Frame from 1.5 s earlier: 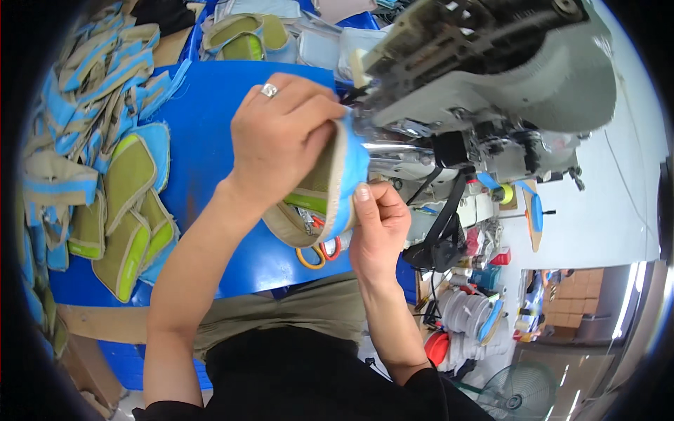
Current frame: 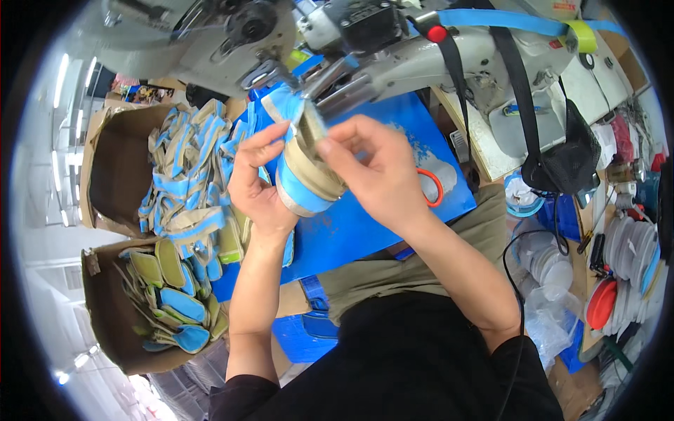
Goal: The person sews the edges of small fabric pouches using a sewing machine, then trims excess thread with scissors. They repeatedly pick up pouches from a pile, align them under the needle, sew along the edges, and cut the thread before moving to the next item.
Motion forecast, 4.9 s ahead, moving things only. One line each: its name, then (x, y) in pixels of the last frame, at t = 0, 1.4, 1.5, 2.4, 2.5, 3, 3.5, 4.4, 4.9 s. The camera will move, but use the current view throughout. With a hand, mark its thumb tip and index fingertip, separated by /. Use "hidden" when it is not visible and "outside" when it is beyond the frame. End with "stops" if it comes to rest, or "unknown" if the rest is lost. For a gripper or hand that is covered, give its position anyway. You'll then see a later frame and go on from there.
blue and beige fabric loop: (300, 174) (335, 123) (317, 117) (266, 168) (265, 202) (201, 197) (282, 234) stops
olive pouch panel with lime stripe: (310, 147) (271, 160) (268, 149) (307, 189) (295, 187) (334, 212) (321, 218) stops
blue binding tape: (495, 20) (495, 20) (495, 20) (278, 116) (295, 116) (250, 137) (344, 96) (294, 122) (324, 107)
left hand: (309, 150)/(281, 146) (301, 177)/(288, 164) (320, 160)/(310, 150) (267, 161)/(285, 176) (239, 131)/(245, 131) (180, 184)/(191, 173) (288, 134)/(264, 116) (276, 148)/(266, 150) (302, 126)/(294, 125)
right hand: (321, 146)/(327, 148) (360, 137)/(354, 133) (355, 139)/(351, 138) (305, 172)/(327, 181) (316, 180)/(344, 191) (372, 224)/(388, 213) (479, 41)/(492, 4) (507, 21)/(521, 28) (566, 37)/(577, 40)

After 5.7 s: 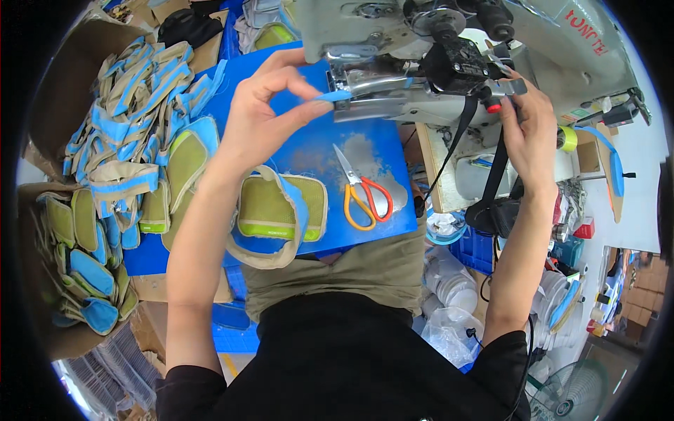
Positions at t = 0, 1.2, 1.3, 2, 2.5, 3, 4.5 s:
blue and beige fabric loop: (269, 219) (265, 216) (264, 217) (261, 244) (264, 254) (266, 256) (280, 224)
blue binding tape: (335, 96) (489, 142) stops
left hand: (321, 111)/(314, 101) (238, 169)/(244, 158) (247, 172)/(242, 167) (242, 271)/(254, 207) (245, 263)/(247, 237) (248, 264)/(252, 247) (227, 216)/(233, 189)
right hand: (501, 97)/(506, 88) (347, 191)/(349, 176) (308, 182)/(310, 166) (293, 251)/(292, 235) (301, 263)/(285, 234) (298, 268)/(297, 259) (377, 186)/(357, 191)

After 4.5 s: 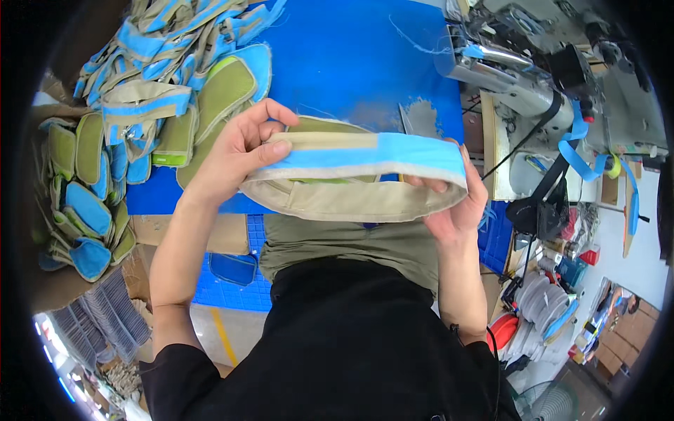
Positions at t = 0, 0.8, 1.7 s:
blue and beige fabric loop: (356, 171) (314, 188) (329, 203)
olive pouch panel with lime stripe: (329, 128) (329, 128) (327, 152)
left hand: (290, 149)/(295, 121) (283, 203)/(298, 157) (306, 196)/(310, 183)
right hand: (467, 154)/(446, 154) (344, 214)/(348, 198) (344, 141)/(355, 115)

